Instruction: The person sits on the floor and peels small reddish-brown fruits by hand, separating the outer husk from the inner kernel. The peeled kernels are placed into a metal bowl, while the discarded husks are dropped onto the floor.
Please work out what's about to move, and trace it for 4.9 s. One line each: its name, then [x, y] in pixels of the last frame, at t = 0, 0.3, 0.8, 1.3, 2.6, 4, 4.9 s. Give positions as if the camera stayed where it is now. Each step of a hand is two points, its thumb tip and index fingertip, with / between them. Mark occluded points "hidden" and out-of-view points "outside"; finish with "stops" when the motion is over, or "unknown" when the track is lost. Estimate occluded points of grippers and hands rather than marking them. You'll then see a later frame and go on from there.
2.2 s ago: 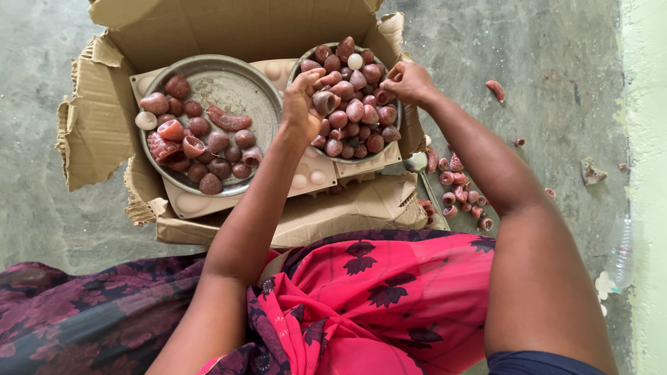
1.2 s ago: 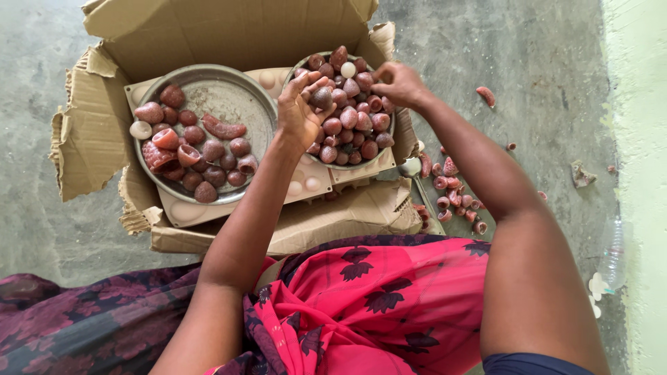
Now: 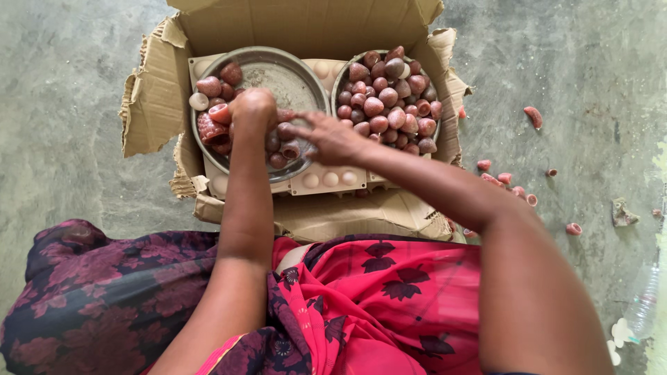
hollow reddish-brown fruit: [286, 131] [286, 129] [354, 72] [395, 65] [392, 68] hidden hidden
small red fruit: hidden hidden hidden [294, 135] [314, 129] stops
left hand: [269, 130]/[267, 113] [268, 139]/[266, 121] [277, 141]/[272, 123] [292, 143]/[290, 126] [313, 136]/[312, 120] stops
right hand: [306, 157]/[289, 129] [295, 163]/[277, 144] [351, 85]/[361, 69] [393, 77]/[399, 59] [396, 62]/[387, 63] [375, 88]/[370, 64] [387, 79]/[391, 81]

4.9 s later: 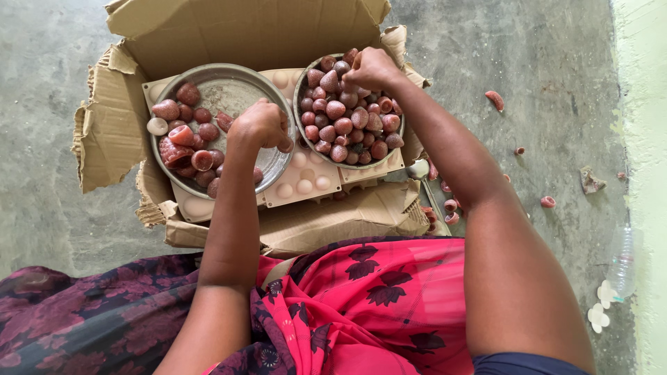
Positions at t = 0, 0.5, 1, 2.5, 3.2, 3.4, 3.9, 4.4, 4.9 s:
long curved red piece: [224, 121] [224, 121] [224, 121] [224, 121] [224, 121] [241, 143] [278, 150] [403, 102] [404, 104]
small red fruit: [285, 144] [298, 86] [297, 83] hidden hidden hidden hidden hidden hidden
few small red fruits: hidden hidden hidden hidden [232, 126] [241, 129] [263, 135] hidden hidden
left hand: [283, 150]/[279, 135] [319, 97]/[307, 85] [313, 87]/[303, 74] [234, 107]/[195, 75] [236, 124]/[210, 84] [248, 144]/[245, 101] [263, 135]/[256, 107] [261, 136]/[261, 114] [264, 129]/[266, 113]
right hand: [349, 82]/[353, 83] [315, 78]/[313, 77] [377, 71]/[374, 59] [376, 95]/[382, 75] [318, 95]/[313, 78] [268, 136]/[262, 120] [292, 145]/[281, 133] [404, 87]/[400, 92] [401, 93]/[401, 101]

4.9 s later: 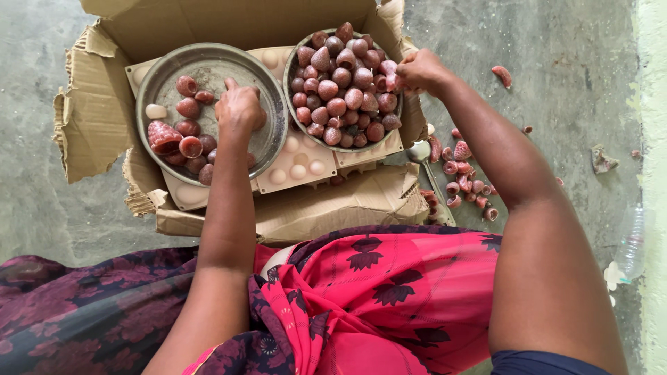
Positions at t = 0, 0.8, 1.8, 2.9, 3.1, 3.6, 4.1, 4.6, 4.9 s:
few small red fruits: hidden hidden [293, 91] [309, 86] [310, 91] [288, 82] [300, 74] [298, 84] [305, 80]
left hand: [257, 115]/[259, 98] [255, 115]/[259, 98] [297, 108]/[293, 82] [308, 99]/[309, 79] [310, 108]/[319, 86] [294, 84]/[285, 75] [302, 54]/[296, 72] [294, 85]/[290, 74] [294, 67]/[293, 62]
right hand: [399, 71]/[399, 80] [384, 58]/[392, 61] [368, 60]/[375, 58] [386, 81]/[385, 69] [386, 87]/[387, 70] [377, 62]/[378, 54] [358, 62]/[355, 39] [364, 56]/[366, 34] [360, 60]/[365, 49]

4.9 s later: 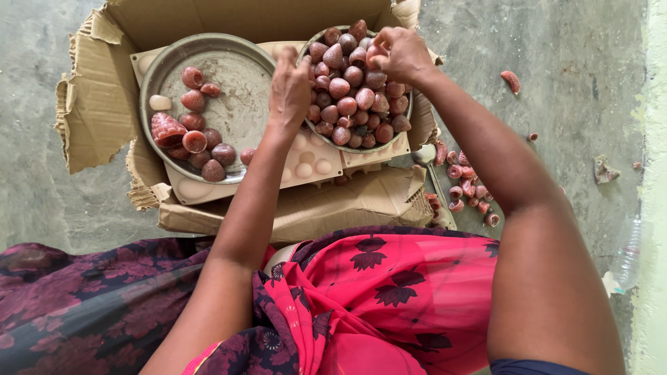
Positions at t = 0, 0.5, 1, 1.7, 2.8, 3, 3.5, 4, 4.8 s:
large textured red cone: [167, 129] [167, 129] [177, 126] [192, 122] [201, 117] [200, 118] [194, 128] stops
handful of reddish-brown fruits: [207, 153] [207, 153] [207, 153] [224, 156] [228, 143] [227, 141] [225, 136] [225, 122] [238, 108]
left hand: [307, 68]/[306, 63] [264, 75]/[250, 52] [219, 160]/[190, 107] [218, 119]/[185, 117] [221, 101]/[204, 108] [221, 100]/[207, 105] [219, 98]/[221, 99] [204, 93]/[224, 81] [218, 83]/[226, 66]
right hand: [372, 64]/[377, 54] [333, 85]/[327, 53] [244, 164]/[231, 114] [231, 170]/[232, 109] [226, 163]/[240, 108] [226, 163]/[237, 106] [224, 154]/[226, 108] [228, 94]/[228, 88] [313, 50]/[315, 50]

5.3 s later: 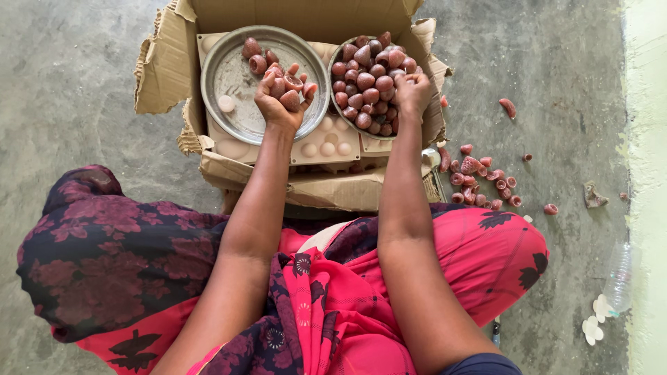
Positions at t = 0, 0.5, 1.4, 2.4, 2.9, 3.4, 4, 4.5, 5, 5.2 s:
handful of reddish-brown fruits: [286, 90] [293, 83] [290, 83] [296, 89] [296, 88] [305, 87] [325, 92] [323, 96] [331, 96] [330, 101]
reddish-brown fruit: [399, 77] [371, 72] [385, 70] hidden hidden hidden hidden hidden hidden hidden
hollow pinkish-red fruit: [293, 82] [298, 74] [297, 72] [308, 79] [416, 73] [407, 70] hidden hidden hidden hidden
pinkish-red fruit: hidden hidden hidden hidden hidden hidden [333, 68] [407, 72] [379, 67] hidden
pinkish-red fruit: hidden hidden hidden hidden hidden hidden hidden hidden [333, 81] [352, 82]
left hand: [271, 73]/[277, 63] [275, 66]/[281, 58] [273, 67]/[279, 59] [282, 66]/[290, 58] [279, 66]/[289, 62] [290, 63]/[302, 59] [322, 64]/[331, 70] [317, 64]/[326, 72] [328, 85]/[336, 72] [330, 85]/[341, 69]
right hand: [399, 77]/[404, 80] [361, 69]/[369, 64] [388, 63]/[388, 57] [314, 75]/[315, 64] [412, 79]/[417, 67] [404, 75]/[411, 62] [332, 72]/[333, 57] [409, 73]/[413, 78] [382, 62]/[384, 62] [325, 81]/[325, 76]

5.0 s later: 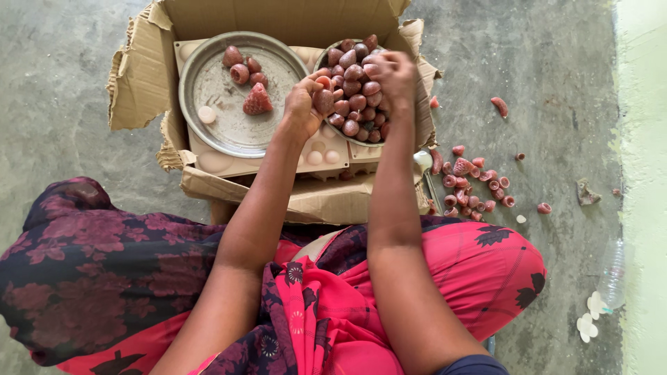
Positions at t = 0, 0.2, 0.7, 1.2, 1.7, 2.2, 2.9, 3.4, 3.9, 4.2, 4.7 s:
large textured red cone: [257, 100] [257, 100] [257, 100] [257, 100] [257, 100] [198, 95] [225, 107] [248, 118] stops
pinkish-red fruit: [324, 82] [345, 82] [389, 81] [386, 79] [383, 82] hidden hidden hidden hidden hidden hidden
brown teardrop-shaped fruit: hidden hidden hidden hidden [320, 80] [403, 57] [386, 71] stops
small cluster of reddish-brown fruits: [242, 68] [242, 68] [242, 68] [242, 68] [242, 68] [242, 68] [247, 82] [254, 74] [323, 83] [342, 83] [345, 83]
left hand: [320, 85]/[327, 70] [321, 85]/[333, 67] [319, 83]/[326, 69] [315, 72]/[321, 69] [300, 59]/[311, 62] [264, 86]/[228, 60] [258, 98]/[221, 57] [257, 94]/[252, 67] [319, 62]/[317, 55] [349, 76]/[338, 79] [349, 78]/[342, 76]
right hand: [376, 59]/[378, 59] [316, 82]/[315, 76] [392, 70]/[400, 76] [387, 76]/[395, 75] [324, 92]/[325, 75] [394, 58]/[409, 50] [286, 92]/[284, 68] [262, 92]/[261, 72] [343, 71]/[340, 63] [397, 107]/[404, 104] [387, 111]/[388, 107]

